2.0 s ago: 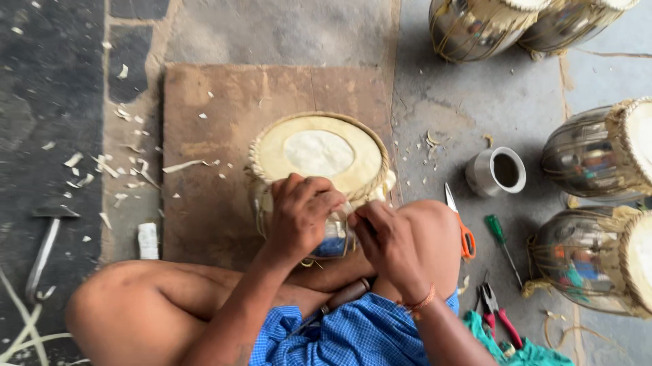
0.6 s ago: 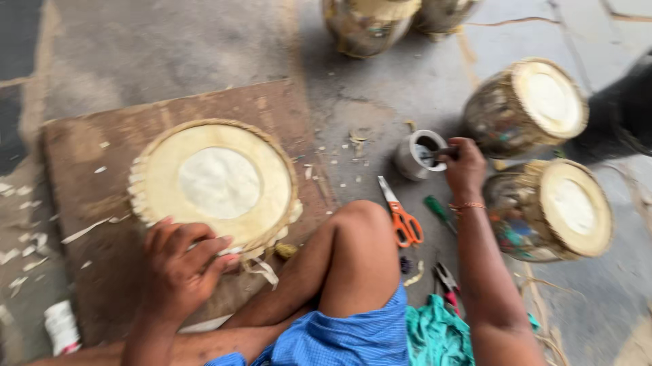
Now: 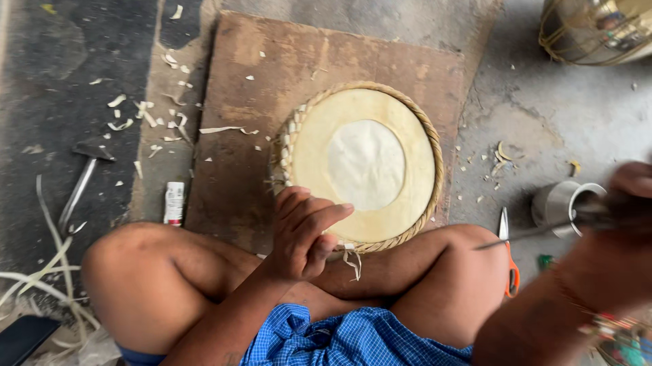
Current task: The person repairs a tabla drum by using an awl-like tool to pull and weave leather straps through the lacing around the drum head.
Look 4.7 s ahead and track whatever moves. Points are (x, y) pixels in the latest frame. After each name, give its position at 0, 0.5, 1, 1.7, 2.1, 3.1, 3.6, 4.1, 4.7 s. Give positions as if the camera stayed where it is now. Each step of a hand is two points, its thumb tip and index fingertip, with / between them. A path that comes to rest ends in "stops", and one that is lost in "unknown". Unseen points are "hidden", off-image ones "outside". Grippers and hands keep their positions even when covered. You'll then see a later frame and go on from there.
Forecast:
awl with dark wooden handle: (596, 218) (455, 163) (436, 154) (359, 133) (381, 119) (376, 197) (384, 245) (411, 243) (411, 243)
tabla drum with braided rim: (361, 168) (361, 154) (356, 149) (353, 146) (362, 149) (371, 172) (371, 210) (388, 193) (376, 192)
thin white leather strap: (351, 261) (355, 253) (359, 251) (352, 255) (353, 258) (360, 271) (369, 304) (357, 271) (331, 276)
left hand: (335, 237)/(349, 207) (336, 231)/(354, 204) (342, 217)/(350, 190) (338, 210)/(346, 189) (333, 209)/(343, 191) (346, 210)/(349, 195) (346, 218)/(350, 208) (349, 254)/(353, 239) (341, 249)/(337, 251)
right hand: outside (537, 151)/(512, 133) (511, 146)/(482, 132) (411, 107)/(387, 122) (437, 89)/(425, 105) (398, 147)/(378, 153) (414, 150)/(397, 159) (352, 286)/(365, 274) (329, 284)/(325, 288)

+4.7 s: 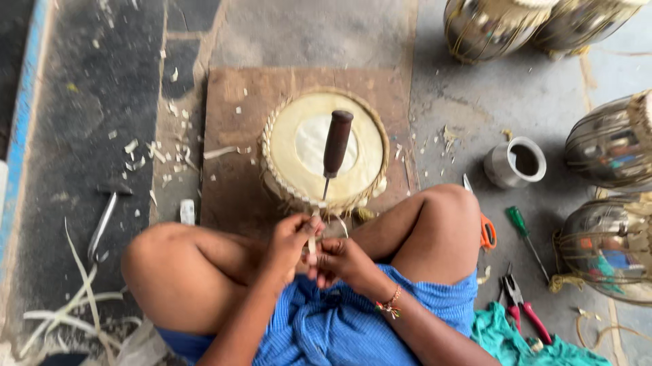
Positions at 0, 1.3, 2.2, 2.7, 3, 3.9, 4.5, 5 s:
thin white leather strap: (313, 240) (313, 224) stops
left hand: (316, 219)/(315, 225) (304, 226)/(304, 226) (307, 227)/(307, 226) (305, 228)/(305, 223) (304, 228)/(306, 222) (305, 226)/(305, 218) (307, 222)/(304, 218) (310, 223)/(309, 219)
right hand: (315, 253)/(313, 260) (341, 220)/(340, 210) (341, 220)/(339, 211) (341, 221)/(338, 213) (340, 220)/(339, 213) (334, 229)/(334, 221) (328, 234)/(329, 223) (327, 232)/(329, 220)

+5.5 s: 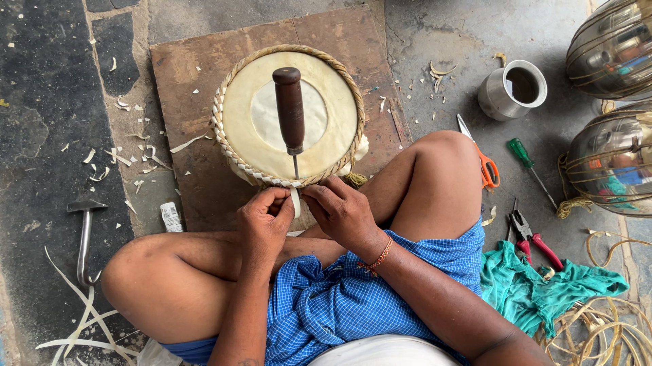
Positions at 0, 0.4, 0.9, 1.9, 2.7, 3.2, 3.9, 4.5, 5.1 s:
thin white leather strap: (295, 201) (294, 200) (293, 199) (294, 197) (295, 194) (300, 195) (305, 191) (303, 193) (314, 187)
left hand: (293, 197)/(291, 193) (294, 195)/(293, 193) (293, 196)/(292, 193) (294, 194)/(293, 191) (298, 194)/(295, 188) (301, 194)/(299, 190) (300, 193)/(298, 190) (302, 194)/(299, 190) (297, 189)/(318, 173)
right hand: (306, 200)/(304, 190) (303, 197)/(305, 191) (306, 198)/(304, 187) (306, 196)/(303, 186) (308, 189)/(308, 185) (318, 197)/(317, 187) (315, 193)/(312, 180) (315, 193)/(315, 182) (321, 158)/(339, 139)

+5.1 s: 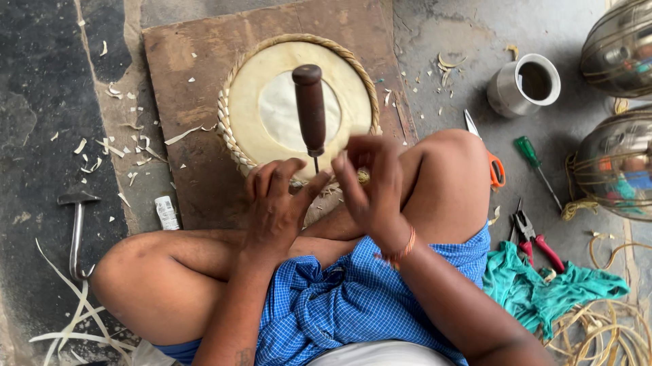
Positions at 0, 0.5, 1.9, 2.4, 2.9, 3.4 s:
awl with dark wooden handle: (312, 117) outside (312, 216) hidden hidden hidden
tabla drum with braided rim: (301, 116) (297, 119) (272, 126) (269, 123) (271, 104) (280, 109)
thin white leather strap: (328, 190) (328, 190) (294, 216) (287, 204) (284, 173) (330, 178)
left hand: (305, 188)/(328, 173) (307, 193)/(329, 181) (301, 184)/(294, 171) (301, 194)/(286, 179) (297, 181)/(293, 177) (305, 181)/(293, 170)
right hand: (333, 157)/(352, 138) outside (329, 244)/(313, 213) (312, 175)/(307, 164) (301, 168)/(300, 162) (352, 186)/(357, 174)

